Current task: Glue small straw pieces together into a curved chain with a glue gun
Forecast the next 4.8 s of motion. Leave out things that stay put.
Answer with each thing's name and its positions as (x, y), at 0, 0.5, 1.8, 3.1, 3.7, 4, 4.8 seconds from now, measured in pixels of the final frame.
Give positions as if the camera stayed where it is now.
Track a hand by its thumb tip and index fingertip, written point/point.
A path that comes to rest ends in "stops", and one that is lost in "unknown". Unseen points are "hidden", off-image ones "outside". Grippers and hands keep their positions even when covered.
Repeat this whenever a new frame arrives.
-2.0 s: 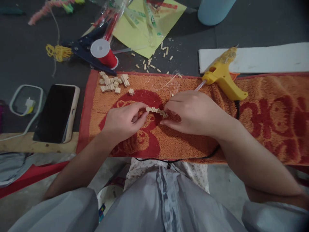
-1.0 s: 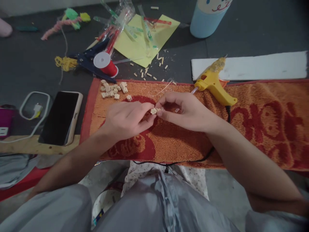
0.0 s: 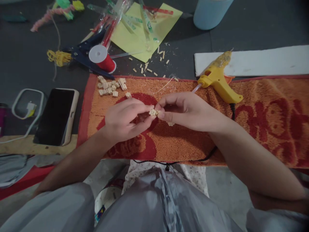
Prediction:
curved chain of glued straw pieces: (164, 117) (163, 115) (161, 115) (158, 111) stops
left hand: (152, 114)/(153, 111) (152, 114)/(148, 112) (151, 115)/(147, 112) (157, 114)/(154, 111) (159, 116)/(154, 118) (158, 116)/(154, 113) (158, 117)/(154, 117)
right hand: (151, 120)/(158, 119) (149, 117)/(157, 115) (157, 115)/(154, 117) (156, 108)/(155, 112) (160, 109)/(159, 117) (157, 109)/(158, 114) (162, 110)/(160, 117)

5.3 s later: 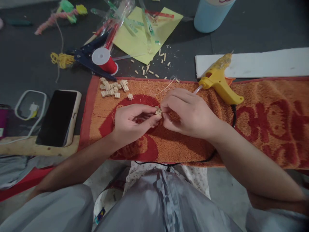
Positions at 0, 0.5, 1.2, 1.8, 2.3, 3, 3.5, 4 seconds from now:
yellow hot glue gun: (218, 76) (218, 76) (218, 76) (216, 76) (302, 68) (209, 133) (204, 130) (204, 128)
small bundle of straw pieces: (158, 113) (152, 103) (160, 115) (148, 102) (147, 100) (149, 109) stops
left hand: (162, 117)/(158, 115) (156, 106)/(153, 103) (162, 119)/(161, 114) (148, 104)/(146, 99) (147, 106)/(146, 99) (151, 115)/(150, 109) stops
right hand: (163, 111)/(164, 117) (169, 115)/(168, 120) (188, 83)/(184, 76) (209, 87)/(219, 81) (287, 78)/(247, 85) (202, 142)/(187, 142) (200, 141)/(186, 142) (200, 140)/(186, 144)

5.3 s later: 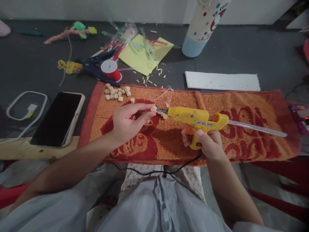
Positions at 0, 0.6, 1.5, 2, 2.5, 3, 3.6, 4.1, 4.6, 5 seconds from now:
yellow hot glue gun: (196, 119) (198, 118) (206, 92) stops
curved chain of glued straw pieces: (163, 115) (163, 115) (163, 115) (160, 113) (159, 111) (160, 110) (160, 110) (162, 108) (160, 110) (159, 110)
small bundle of straw pieces: (154, 109) (154, 108) (150, 103) (150, 110) (151, 113) (151, 113) (151, 113) (150, 110) (151, 113) (151, 114)
left hand: (154, 113)/(155, 107) (154, 111)/(154, 107) (152, 105)/(150, 103) (150, 112)/(150, 110) (152, 115)/(150, 114) (154, 116)/(151, 116) (153, 115)/(151, 115) (153, 112)/(149, 111) (153, 115)/(150, 115) (153, 115)/(149, 116)
right hand: (195, 131)/(182, 136) (196, 130)/(184, 135) (204, 101)/(211, 94) (161, 116)/(163, 113) (161, 114)/(162, 114) (162, 113)/(162, 115) (162, 114)/(162, 115) (162, 112)/(162, 114) (161, 113)/(162, 115) (161, 114)/(160, 116)

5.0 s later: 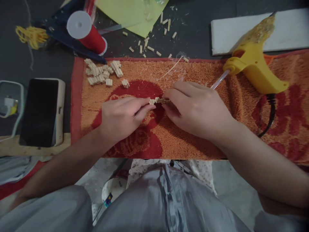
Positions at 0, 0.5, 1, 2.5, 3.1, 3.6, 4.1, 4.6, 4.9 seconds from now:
curved chain of glued straw pieces: (163, 101) (162, 102) (163, 101) (159, 102) (157, 119) (159, 100) (164, 99) (168, 103) (168, 104)
small bundle of straw pieces: (152, 102) (152, 103) (152, 103) (151, 103) (149, 117) (151, 101) (153, 101) (153, 104) (154, 105)
right hand: (166, 102)/(166, 104) (165, 102)/(164, 106) (165, 104)/(162, 103) (162, 106)/(157, 102) (165, 116)/(159, 117) (163, 106)/(159, 98) (161, 105)/(153, 98) (163, 103)/(156, 105) (163, 104)/(157, 106)

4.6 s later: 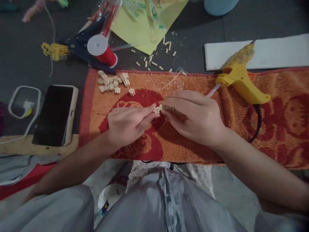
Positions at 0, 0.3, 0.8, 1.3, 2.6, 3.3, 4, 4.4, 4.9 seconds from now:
curved chain of glued straw pieces: (169, 110) (169, 110) (168, 101) (175, 90) (166, 108) stops
small bundle of straw pieces: (156, 110) (157, 111) (156, 103) (166, 92) (156, 108) stops
left hand: (158, 115)/(158, 111) (159, 116)/(158, 112) (165, 110)/(158, 108) (140, 89)/(137, 94) (154, 112)/(152, 106) (153, 111)/(152, 105) (154, 111)/(153, 104) (150, 112)/(153, 105) (146, 110)/(154, 104)
right hand: (165, 109)/(159, 111) (165, 110)/(159, 112) (165, 105)/(158, 100) (176, 93)/(169, 91) (183, 112)/(182, 115) (178, 115)/(184, 115) (181, 113)/(180, 113) (187, 108)/(185, 112) (187, 100)/(180, 104)

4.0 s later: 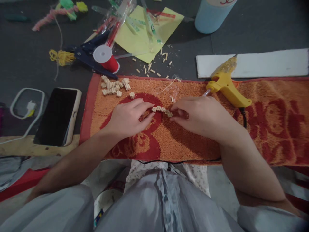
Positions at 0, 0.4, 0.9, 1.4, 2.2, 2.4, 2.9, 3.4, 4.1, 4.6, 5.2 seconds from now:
left hand: (152, 113)/(151, 107) (148, 114)/(152, 107) (145, 112)/(153, 106) (148, 113)/(154, 103) (151, 113)/(154, 105) stops
right hand: (177, 115)/(176, 115) (182, 110)/(180, 114) (182, 102)/(176, 106) (172, 121)/(175, 112) (171, 121)/(172, 113) (170, 120)/(172, 113) (170, 119)/(171, 114) (170, 118)/(171, 115) (174, 116)/(172, 111) stops

